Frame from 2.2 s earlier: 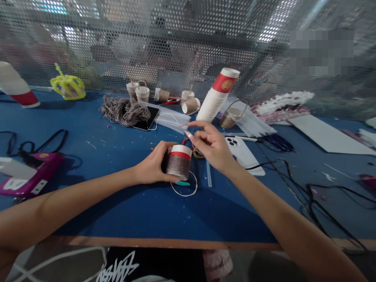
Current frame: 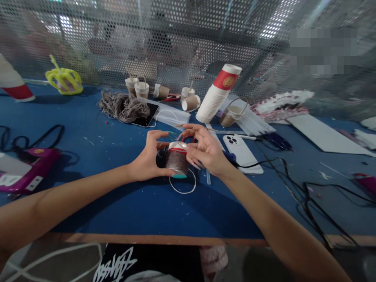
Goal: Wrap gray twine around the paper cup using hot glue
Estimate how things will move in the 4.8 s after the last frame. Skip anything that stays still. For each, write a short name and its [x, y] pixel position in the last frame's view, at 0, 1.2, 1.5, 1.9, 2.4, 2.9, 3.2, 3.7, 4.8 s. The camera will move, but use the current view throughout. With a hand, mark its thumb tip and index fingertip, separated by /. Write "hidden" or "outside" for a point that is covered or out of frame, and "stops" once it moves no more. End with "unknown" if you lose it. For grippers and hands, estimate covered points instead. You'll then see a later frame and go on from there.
twine-wrapped paper cup: [177, 159] [178, 158] [178, 158] [178, 159] [178, 158] [178, 158] [178, 158] [178, 155] [173, 147]
left hand: [177, 176]/[169, 135] [177, 174]/[171, 139] [177, 173]/[171, 138] [176, 174]/[173, 137] [176, 172]/[173, 136] [175, 172]/[175, 136] [174, 171]/[173, 134] [175, 169]/[166, 130] [175, 165]/[166, 139]
right hand: [183, 146]/[184, 129] [183, 143]/[184, 130] [183, 144]/[184, 131] [183, 146]/[184, 131] [183, 148]/[180, 134] [186, 150]/[182, 136] [188, 150]/[183, 137] [187, 149]/[185, 137] [180, 149]/[182, 135]

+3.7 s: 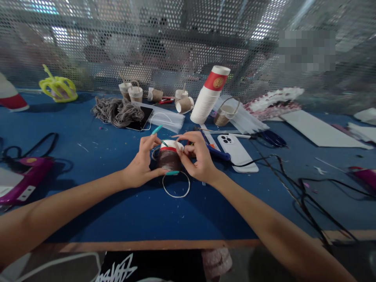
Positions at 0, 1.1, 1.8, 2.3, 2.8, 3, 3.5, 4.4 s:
twine-wrapped paper cup: [170, 157] [165, 149] [165, 150] [166, 148] [167, 147] [166, 147] [166, 145] [160, 133]
blue hot glue gun: [216, 151] [216, 151] [216, 151] [216, 151] [216, 151] [216, 151] [216, 151] [207, 144]
left hand: [169, 171]/[156, 133] [168, 167]/[155, 141] [168, 166]/[157, 144] [167, 164]/[156, 144] [166, 164]/[147, 137] [167, 162]/[155, 131] [167, 159]/[158, 132] [161, 150]/[146, 122]
right hand: [180, 151]/[177, 139] [171, 151]/[174, 137] [173, 151]/[175, 138] [179, 146]/[176, 135] [166, 163]/[174, 129] [167, 161]/[173, 130] [171, 159]/[174, 126] [220, 157]/[214, 148]

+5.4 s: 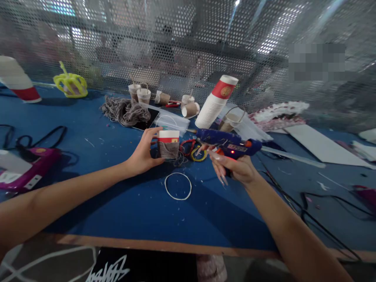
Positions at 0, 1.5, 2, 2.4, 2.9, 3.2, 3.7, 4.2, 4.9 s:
blue hot glue gun: [230, 145] [209, 154] [210, 154] [212, 153] [215, 152] [217, 151] [217, 151] [219, 151] [221, 150]
left hand: [163, 158]/[164, 129] [165, 160]/[171, 134] [165, 160]/[169, 134] [166, 160]/[166, 133] [167, 161]/[165, 132] [166, 161]/[166, 130] [165, 161]/[166, 133] [165, 161]/[163, 133] [166, 162]/[160, 131]
right hand: [208, 153]/[212, 160] [194, 161]/[201, 171] [195, 161]/[205, 169] [197, 160]/[207, 171] [199, 161]/[209, 170] [201, 161]/[211, 168] [203, 162]/[214, 169] [203, 161]/[215, 169] [206, 160]/[218, 168]

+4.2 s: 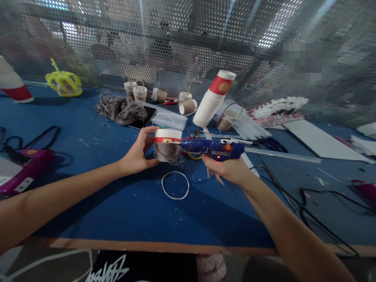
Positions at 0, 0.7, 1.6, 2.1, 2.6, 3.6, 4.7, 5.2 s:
blue hot glue gun: [216, 148] [219, 148] [221, 147] [221, 146] [217, 144] [200, 145] stops
left hand: [161, 160]/[159, 131] [163, 161]/[155, 129] [162, 160]/[154, 128] [162, 160]/[152, 127] [162, 160]/[152, 127] [164, 160]/[157, 127] [165, 162]/[161, 127] [165, 169]/[158, 137]
right hand: [200, 159]/[212, 166] [203, 157]/[215, 166] [205, 156]/[214, 163] [205, 157]/[217, 165] [202, 154]/[209, 159] [175, 162]/[181, 153] [198, 144]/[202, 160] [205, 140]/[207, 156]

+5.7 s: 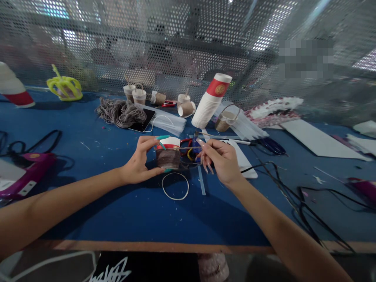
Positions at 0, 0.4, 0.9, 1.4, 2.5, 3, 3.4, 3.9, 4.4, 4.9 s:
twine-wrapped paper cup: [169, 153] [169, 153] [169, 153] [169, 153] [170, 153] [173, 159] [171, 162] stops
left hand: [164, 170]/[158, 140] [163, 170]/[157, 141] [162, 171]/[157, 143] [160, 170]/[159, 145] [159, 170]/[153, 143] [162, 180]/[155, 145] [161, 181]/[156, 154] [161, 180]/[156, 157] [161, 181]/[161, 158] [161, 182]/[160, 161]
right hand: [199, 140]/[204, 157] [195, 141]/[202, 157] [194, 143]/[202, 159] [190, 146]/[197, 161] [177, 175]/[192, 147] [177, 179]/[186, 149] [178, 180]/[180, 158] [177, 181]/[181, 159] [178, 181]/[182, 162] [179, 182]/[185, 166]

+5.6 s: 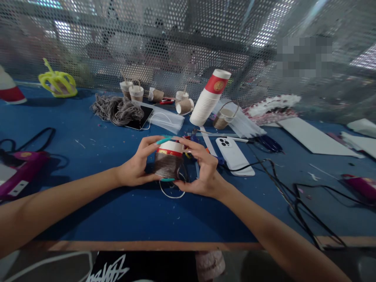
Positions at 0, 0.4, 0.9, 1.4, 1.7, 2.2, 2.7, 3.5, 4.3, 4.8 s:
twine-wrapped paper cup: [169, 159] [168, 156] [169, 154] [166, 151] [167, 153] [166, 150] [164, 147] [161, 146] [166, 146] [164, 149]
blue hot glue gun: [206, 152] [206, 152] [206, 152] [206, 152] [206, 152] [206, 152] [206, 152] [202, 154] [228, 127] [202, 148]
left hand: [162, 180]/[158, 145] [163, 176]/[156, 140] [165, 170]/[162, 137] [163, 171]/[150, 143] [164, 171]/[152, 151] [165, 167]/[152, 148] [162, 166]/[147, 138] [160, 161]/[156, 129] [160, 160]/[154, 129] [167, 162]/[163, 131]
right hand: [175, 178]/[187, 151] [175, 174]/[185, 142] [179, 170]/[182, 144] [185, 179]/[193, 153] [193, 174]/[206, 159] [192, 173]/[203, 153] [191, 170]/[179, 156] [210, 166]/[205, 151] [218, 134]/[218, 141] [173, 156]/[175, 149]

